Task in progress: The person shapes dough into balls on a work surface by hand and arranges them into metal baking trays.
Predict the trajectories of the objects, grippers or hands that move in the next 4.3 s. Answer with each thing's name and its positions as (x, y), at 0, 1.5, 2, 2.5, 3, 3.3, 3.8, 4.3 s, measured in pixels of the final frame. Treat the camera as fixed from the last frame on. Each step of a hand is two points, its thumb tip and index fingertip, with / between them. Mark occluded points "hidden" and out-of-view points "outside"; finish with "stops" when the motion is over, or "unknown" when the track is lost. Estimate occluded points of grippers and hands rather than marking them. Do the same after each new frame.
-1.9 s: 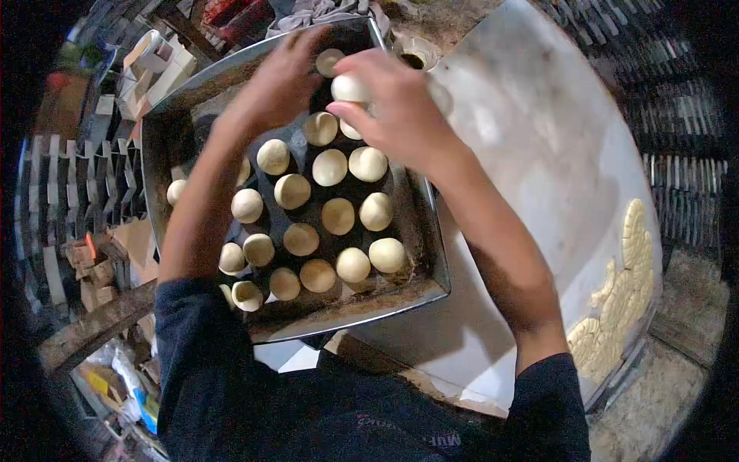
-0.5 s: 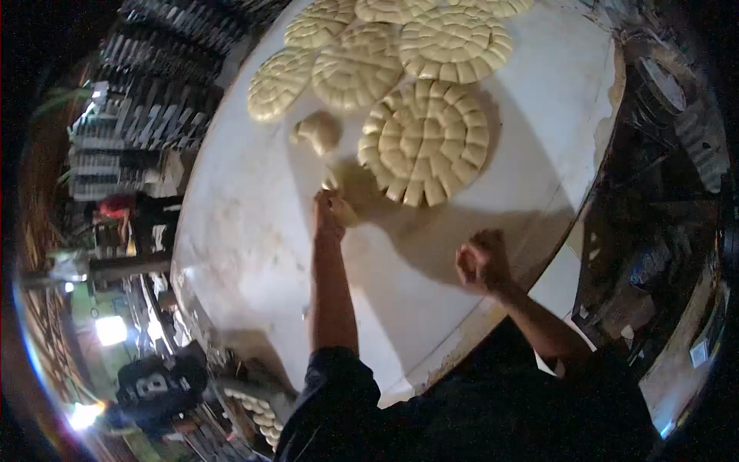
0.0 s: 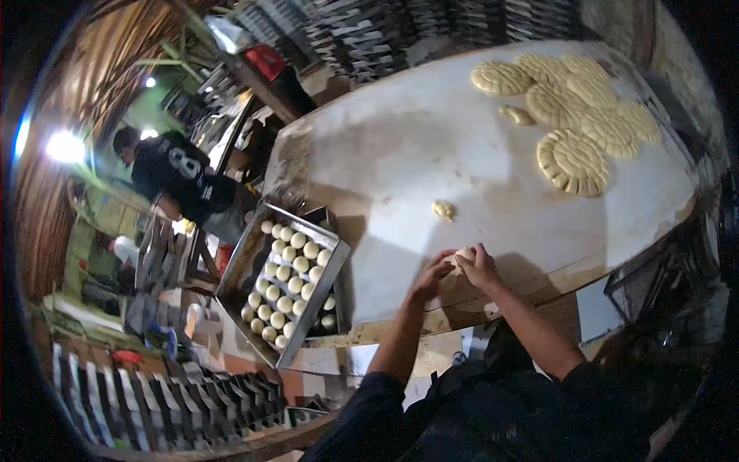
dough ball: (448, 262) (424, 281) (422, 289) (253, 242) hidden hidden hidden hidden
dough ball: (464, 255) (529, 241) (519, 221) (315, 206) hidden hidden hidden hidden
dough ball: (516, 114) (516, 114) (516, 114) (516, 114) (516, 114) (516, 114) (516, 125) (499, 246)
left hand: (450, 261)/(455, 249) (434, 281)/(431, 275) (431, 289)/(431, 272) (261, 242)/(258, 236) (265, 201)/(261, 188) (451, 148)/(450, 127) (520, 134)/(511, 119) (500, 254)/(491, 246)
right hand: (456, 254)/(470, 247) (525, 225)/(526, 221) (506, 219)/(512, 219) (286, 209)/(283, 200) (360, 189)/(361, 186) (526, 209)/(529, 209) (578, 208)/(582, 206) (522, 210)/(517, 187)

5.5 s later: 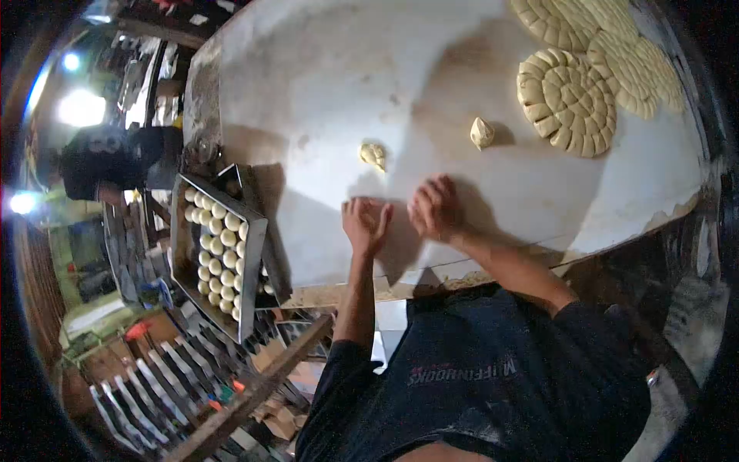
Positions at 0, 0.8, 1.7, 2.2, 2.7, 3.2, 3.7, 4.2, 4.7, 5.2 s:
small dough scrap: (373, 155) (434, 182) (359, 170) (359, 170) (359, 170) (359, 170) (359, 170) (359, 170) (306, 213) (331, 179)
dough ball: (367, 215) hidden hidden hidden (346, 252) (365, 213) (344, 209) (318, 206) hidden hidden
dough ball: (430, 208) (458, 171) (400, 264) (360, 285) (442, 211) (414, 209) (414, 193) (397, 169) (410, 179) (424, 190)
left hand: (385, 206)/(373, 201) (431, 187)/(434, 172) (387, 256)/(392, 245) (346, 281)/(349, 267) (358, 242)/(359, 239) (380, 196)/(370, 193) (354, 195)/(343, 192) (322, 188)/(317, 187) (286, 234)/(287, 221) (318, 236)/(313, 225)
right hand: (416, 205)/(421, 197) (444, 171)/(446, 167) (386, 261)/(406, 253) (348, 287)/(353, 276) (424, 202)/(433, 198) (402, 214)/(404, 201) (403, 184)/(406, 178) (384, 157)/(387, 154) (305, 213)/(305, 206) (319, 232)/(335, 236)

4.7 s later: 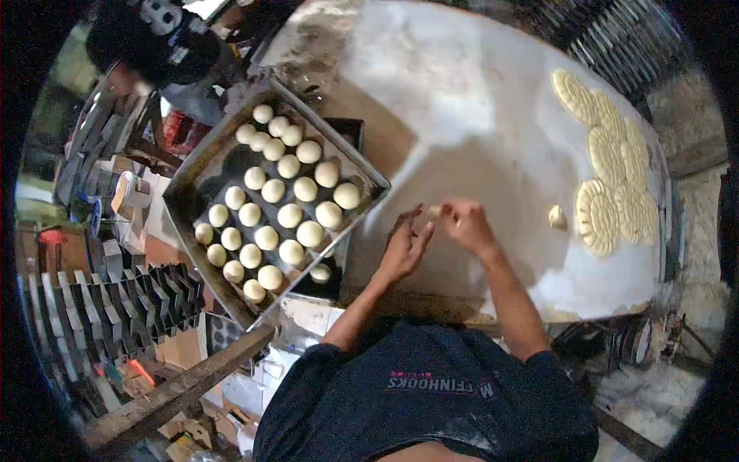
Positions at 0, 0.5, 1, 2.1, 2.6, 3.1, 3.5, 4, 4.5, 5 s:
small dough scrap: (435, 213) (462, 195) (484, 181) stops
dough ball: hidden hidden hidden (450, 212) (227, 183) hidden hidden hidden hidden hidden
dough ball: (515, 226) (524, 238) (532, 250) (517, 222) (442, 175) (311, 168) hidden hidden hidden hidden
dough piece: (557, 216) (557, 216) (557, 216) (557, 216) (557, 216) (557, 216) (549, 232) (583, 257) (572, 255) (547, 294)
dough piece: hidden hidden hidden hidden hidden hidden hidden (580, 212) (505, 235) (418, 261)
left hand: (428, 221)/(422, 210) (458, 238)/(459, 226) (501, 207)/(483, 182) (461, 214)/(460, 203) (237, 192)/(233, 170) (232, 173)/(224, 155) (485, 105)/(498, 86) (590, 212)/(581, 210) (516, 233)/(509, 221) (439, 268)/(434, 253)
right hand: (443, 211)/(443, 205) (465, 234)/(464, 244) (525, 243)/(532, 237) (515, 213)/(516, 214) (439, 170)/(434, 166) (309, 169)/(305, 152) (541, 226)/(546, 217) (572, 254)/(575, 251) (562, 249)/(569, 245) (543, 282)/(547, 281)

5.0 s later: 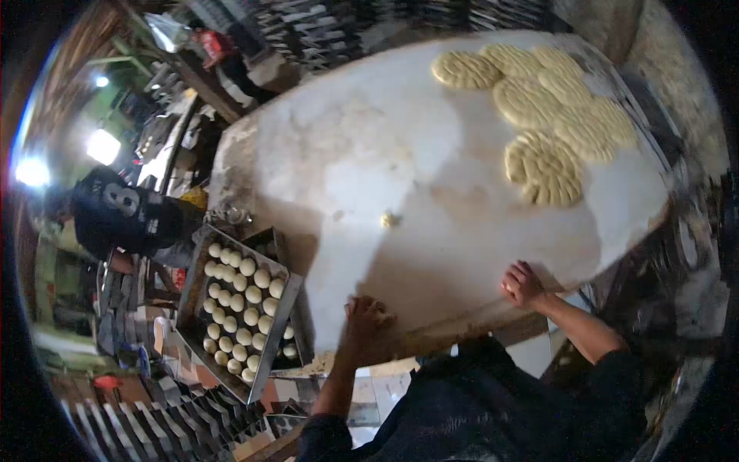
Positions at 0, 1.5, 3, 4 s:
dough piece: (509, 285) (501, 237) hidden hidden
dough piece: (365, 314) (371, 329) hidden hidden
dough piece: hidden hidden (512, 172) (396, 288)
left hand: (388, 312)/(377, 302) (376, 324)/(376, 310) (521, 171)/(503, 162) (401, 288)/(393, 284)
right hand: (503, 275)/(507, 271) (490, 228)/(495, 230) (536, 231)/(540, 232) (438, 280)/(452, 269)

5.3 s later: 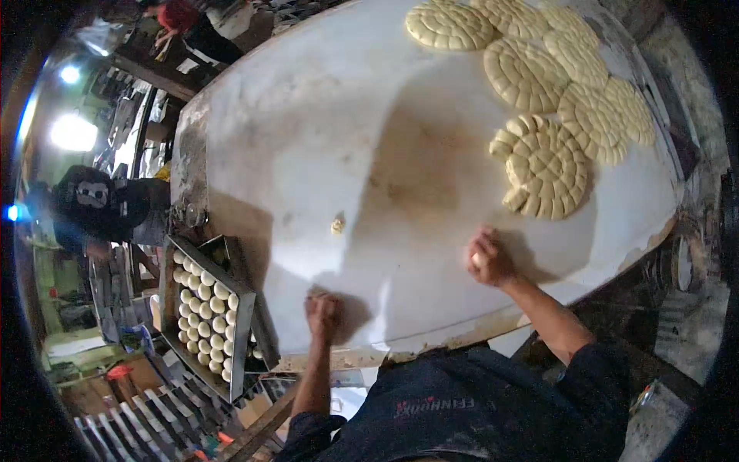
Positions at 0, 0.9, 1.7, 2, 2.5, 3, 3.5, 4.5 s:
dough piece: (323, 307) (175, 306) hidden hidden hidden hidden hidden hidden
dough piece: (478, 259) (176, 297) hidden hidden hidden hidden hidden hidden
dough piece: hidden hidden hidden (491, 143) (451, 196) (352, 310) (307, 303) (303, 308)
dough piece: hidden hidden hidden hidden hidden (388, 303) (485, 288) (477, 235)
left hand: (336, 294)/(332, 289) (180, 304)/(175, 297) (327, 164)/(318, 137) (496, 140)/(481, 127) (440, 177)/(434, 180) (351, 310)/(344, 301) (328, 297)/(316, 287) (321, 295)/(317, 288)
right hand: (469, 251)/(471, 245) (175, 298)/(170, 285) (437, 246)/(445, 247) (536, 262)/(539, 264) (530, 258)/(535, 261) (377, 304)/(390, 292) (479, 276)/(486, 273) (462, 229)/(464, 224)

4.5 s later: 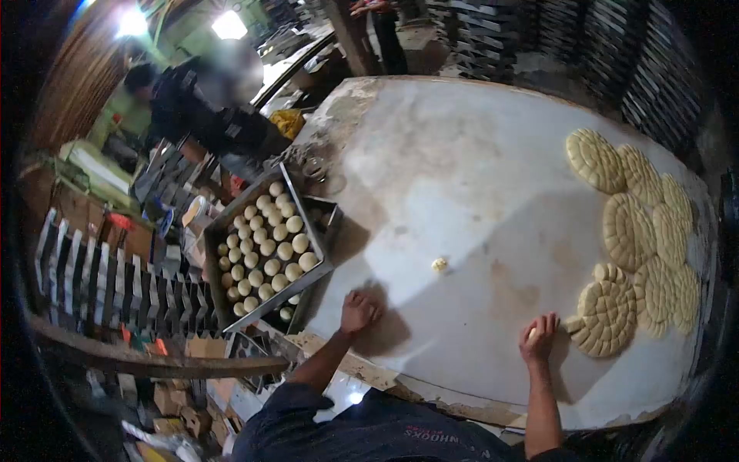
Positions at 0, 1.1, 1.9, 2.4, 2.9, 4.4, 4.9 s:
metal baking tray: (266, 248) (266, 248) (263, 251) (312, 132) (349, 118) (332, 140) (332, 140)
metal baking tray: (297, 298) (297, 298) (297, 298) (297, 298) (297, 298) (305, 95) (336, 105)
dough piece: (363, 307) (225, 247) (216, 221) hidden hidden hidden hidden
dough piece: (533, 335) (225, 227) (229, 215) hidden hidden hidden hidden
left hand: (386, 307)/(387, 300) (224, 240)/(221, 231) (215, 317)/(216, 304) (176, 188)/(186, 170) (232, 300)/(224, 299) (229, 330)/(228, 336) (255, 369)/(253, 368)
right hand: (528, 324)/(531, 320) (217, 231)/(217, 221) (317, 262)/(323, 261) (350, 168)/(361, 167) (372, 131)/(377, 136) (348, 99)/(353, 103) (374, 105)/(374, 111)

